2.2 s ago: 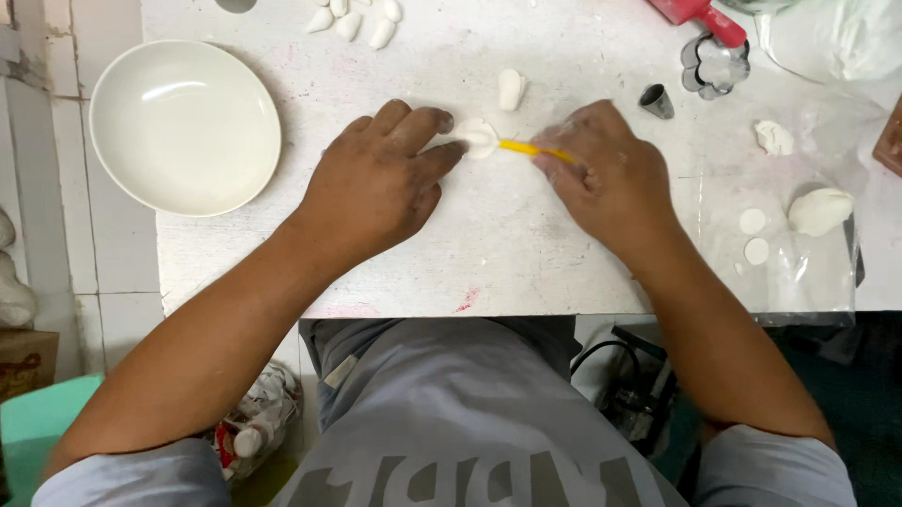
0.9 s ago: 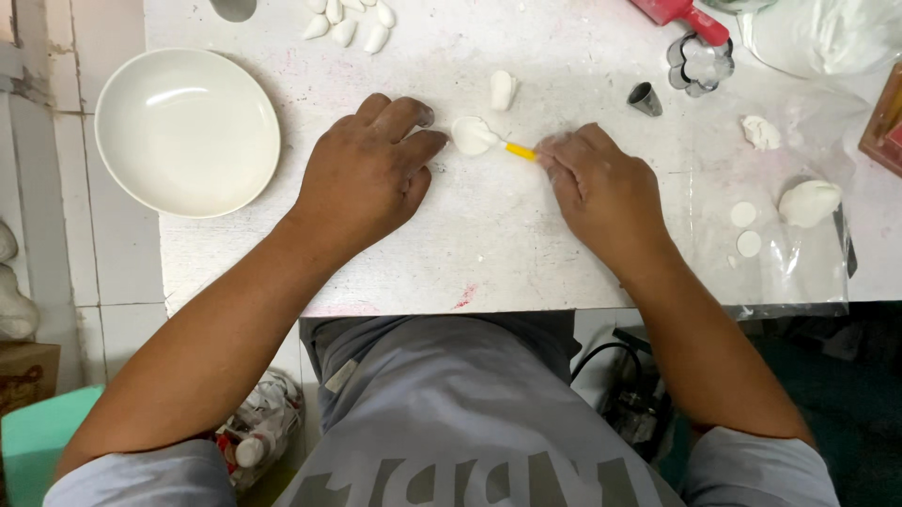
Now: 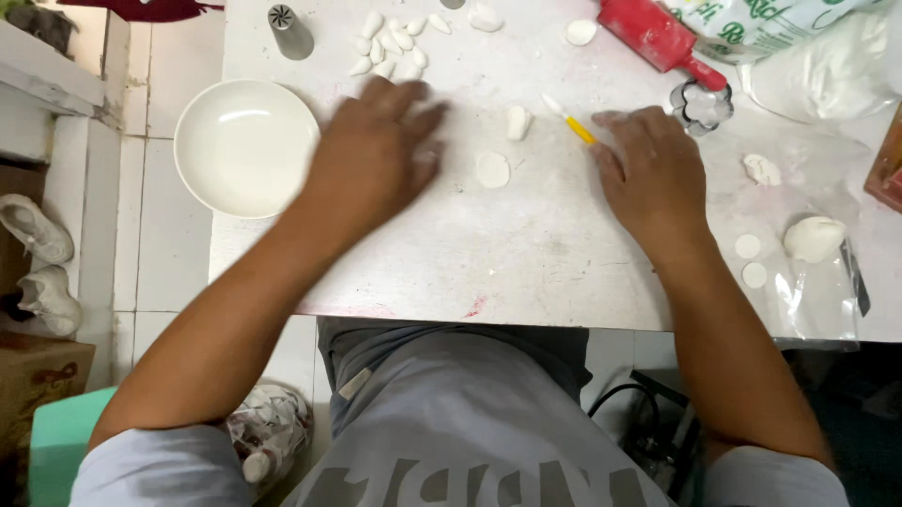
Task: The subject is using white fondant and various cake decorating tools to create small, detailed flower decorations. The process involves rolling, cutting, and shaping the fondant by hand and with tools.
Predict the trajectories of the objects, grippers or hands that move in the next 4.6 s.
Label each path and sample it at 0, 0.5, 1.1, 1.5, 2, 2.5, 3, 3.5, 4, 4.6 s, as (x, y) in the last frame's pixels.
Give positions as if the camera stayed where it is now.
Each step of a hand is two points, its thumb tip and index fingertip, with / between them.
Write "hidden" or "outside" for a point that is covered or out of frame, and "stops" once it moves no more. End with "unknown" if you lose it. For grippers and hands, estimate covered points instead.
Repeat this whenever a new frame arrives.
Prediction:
yellow modelling tool with white tip: (576, 128) (596, 125) stops
white fondant rosebud: (517, 123) (517, 123) (517, 123) (517, 123) (517, 123) (517, 123) (517, 123) (517, 123) (522, 129) (542, 129)
round white fondant petal: (492, 169) (492, 169) (492, 169) (490, 173) (487, 171) (487, 172) (487, 171) (490, 174) (494, 178) (513, 105)
left hand: (431, 153)/(439, 110) (300, 184)/(285, 168) (414, 224)/(407, 175) (489, 226)/(482, 171) (497, 244)/(492, 182) (493, 244)/(490, 182) (496, 240)/(491, 179) (481, 217)/(477, 163) (487, 170)/(478, 158) (504, 104)/(490, 100)
right hand: (605, 146)/(601, 118) (610, 117)/(617, 93) (606, 126)/(600, 101) (542, 193)/(510, 175) (542, 194)/(504, 177) (540, 193)/(505, 178) (540, 196)/(504, 179) (542, 190)/(508, 171) (533, 144)/(518, 118) (539, 137)/(555, 108)

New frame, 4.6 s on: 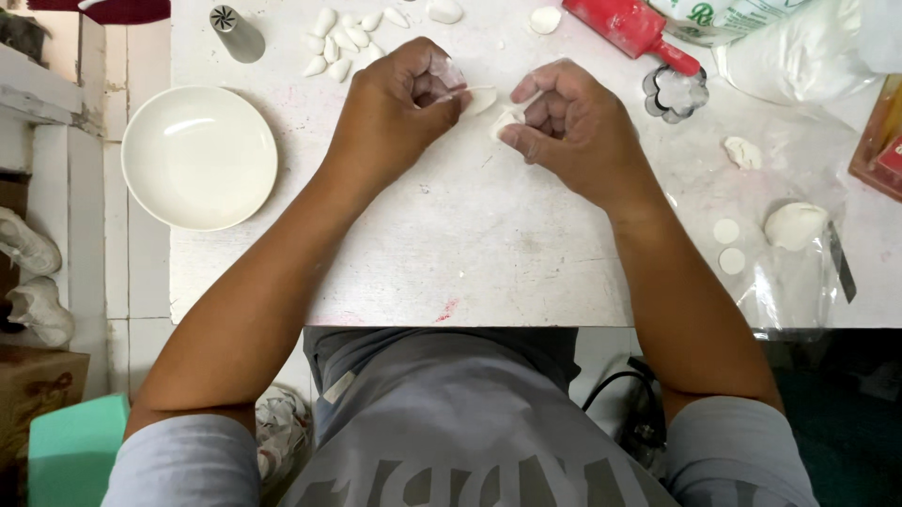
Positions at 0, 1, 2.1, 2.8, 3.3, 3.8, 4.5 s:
white fondant rosebud: (505, 125) (500, 120) (500, 104) (500, 104) (505, 112) (500, 102) (501, 110)
round white fondant petal: (478, 100) (485, 113) hidden hidden hidden hidden (479, 141)
left hand: (465, 101)/(449, 97) (471, 98)/(481, 88) (492, 128)/(489, 92) (485, 130)/(481, 96) (490, 131)/(489, 92) (487, 121)/(482, 98) (471, 101)/(477, 103)
right hand: (503, 133)/(518, 103) (502, 125)/(504, 104) (512, 110)/(508, 87) (501, 136)/(508, 92) (498, 134)/(512, 94) (505, 121)/(502, 78) (500, 114)/(490, 85)

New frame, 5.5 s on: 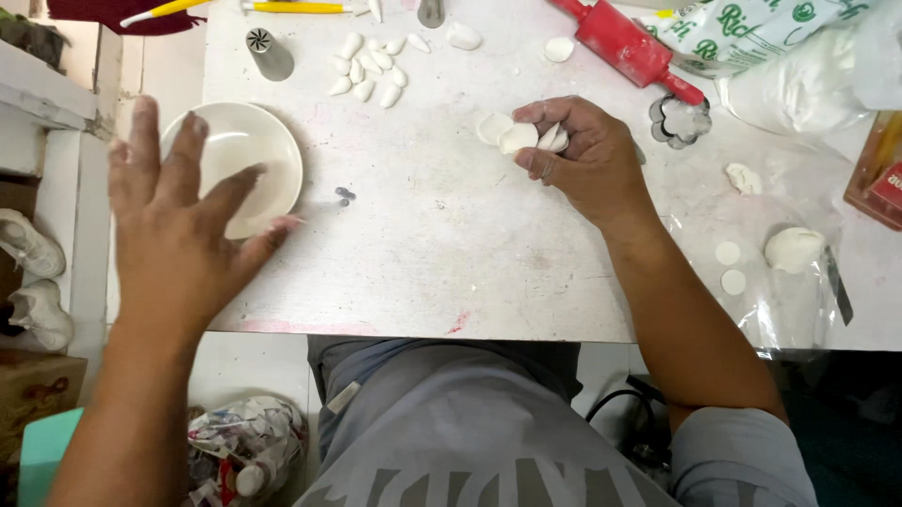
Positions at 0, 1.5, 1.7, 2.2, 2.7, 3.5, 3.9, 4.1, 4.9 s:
white fondant rosebud: (552, 138) (534, 167) (542, 161) (549, 152) (564, 140) (567, 145) (561, 138) (564, 119) (526, 120)
round white fondant petal: (519, 138) (503, 174) (506, 170) (513, 158) (525, 141) (526, 150) (519, 143) (503, 103) (512, 106)
left hand: (295, 223)/(263, 176) (493, 201)/(490, 182) (483, 197)/(480, 167) (420, 200)/(411, 164) (155, 242)/(136, 207) (443, 163)/(457, 131) (505, 128)/(509, 150) (487, 109)/(494, 103) (503, 120)/(503, 97)
right hand: (518, 155)/(521, 122) (509, 191)/(501, 158) (515, 187)/(508, 148) (516, 176)/(517, 137) (525, 160)/(530, 123) (530, 168)/(531, 130) (526, 159)/(539, 120) (549, 137)/(548, 67) (525, 135)/(541, 106)

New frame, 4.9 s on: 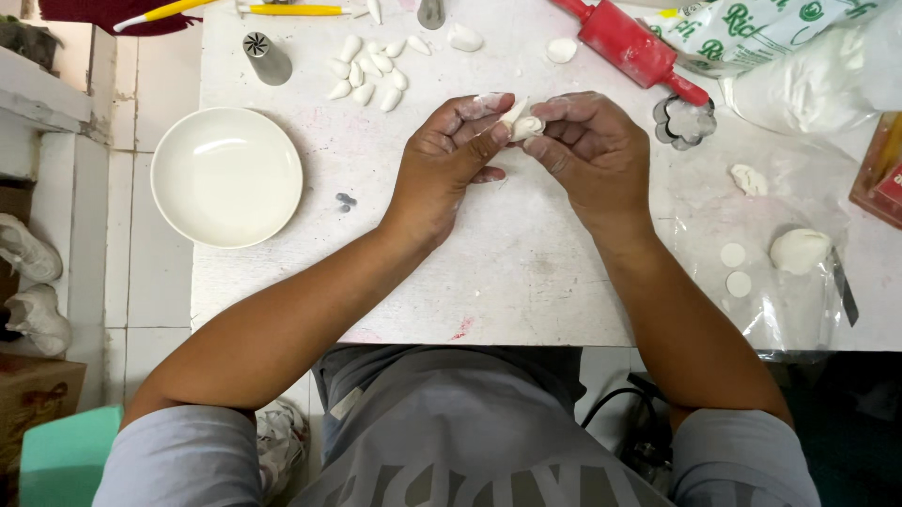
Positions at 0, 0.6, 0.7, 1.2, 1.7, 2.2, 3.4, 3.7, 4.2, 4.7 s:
white fondant rosebud: (527, 128) (538, 125) (539, 127) (533, 122) (531, 130) (531, 124) (490, 74) (493, 78) (512, 108) (532, 126)
round white fondant petal: (505, 136) (505, 136) (505, 136) (505, 136) (505, 136) (505, 136) (505, 136) (505, 136) (538, 120) (559, 124)
round white fondant petal: (513, 114) (523, 120) (524, 122) (521, 118) (534, 115) (533, 111) hidden hidden hidden hidden
left hand: (504, 129)/(503, 105) (517, 150)/(512, 115) (517, 152)/(512, 116) (515, 146)/(508, 111) (515, 155)/(511, 123) (516, 147)/(515, 115) (477, 105)/(468, 72) (479, 107)/(471, 70) (498, 129)/(494, 91) (513, 146)/(510, 111)
right hand: (526, 143)/(542, 115) (534, 141)/(554, 117) (533, 143)/(554, 119) (528, 146)/(555, 110) (528, 152)/(541, 116) (528, 148)/(542, 115) (525, 131)/(526, 105) (505, 134)/(520, 121) (543, 114)/(551, 107) (557, 107)/(559, 95)

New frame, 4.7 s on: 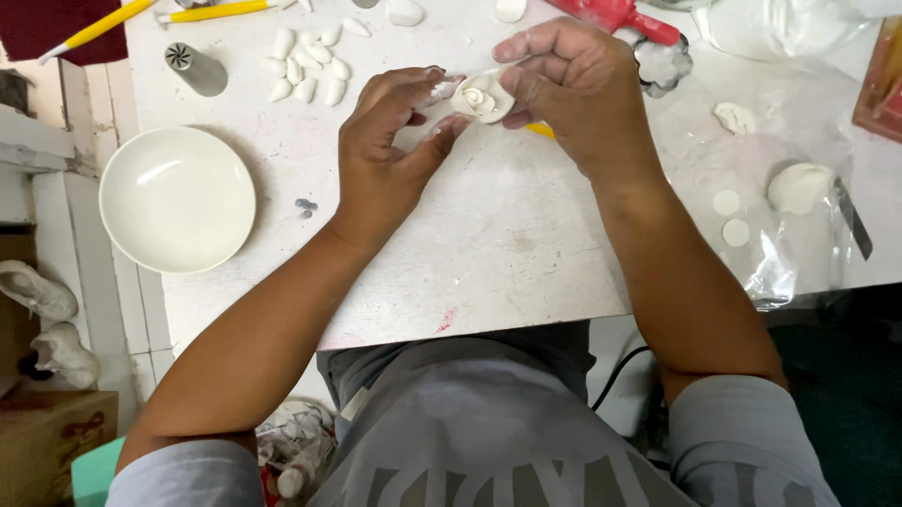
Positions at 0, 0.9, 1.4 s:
right hand: (500, 73)/(500, 60) (509, 67)/(501, 50) (483, 123)/(496, 38)

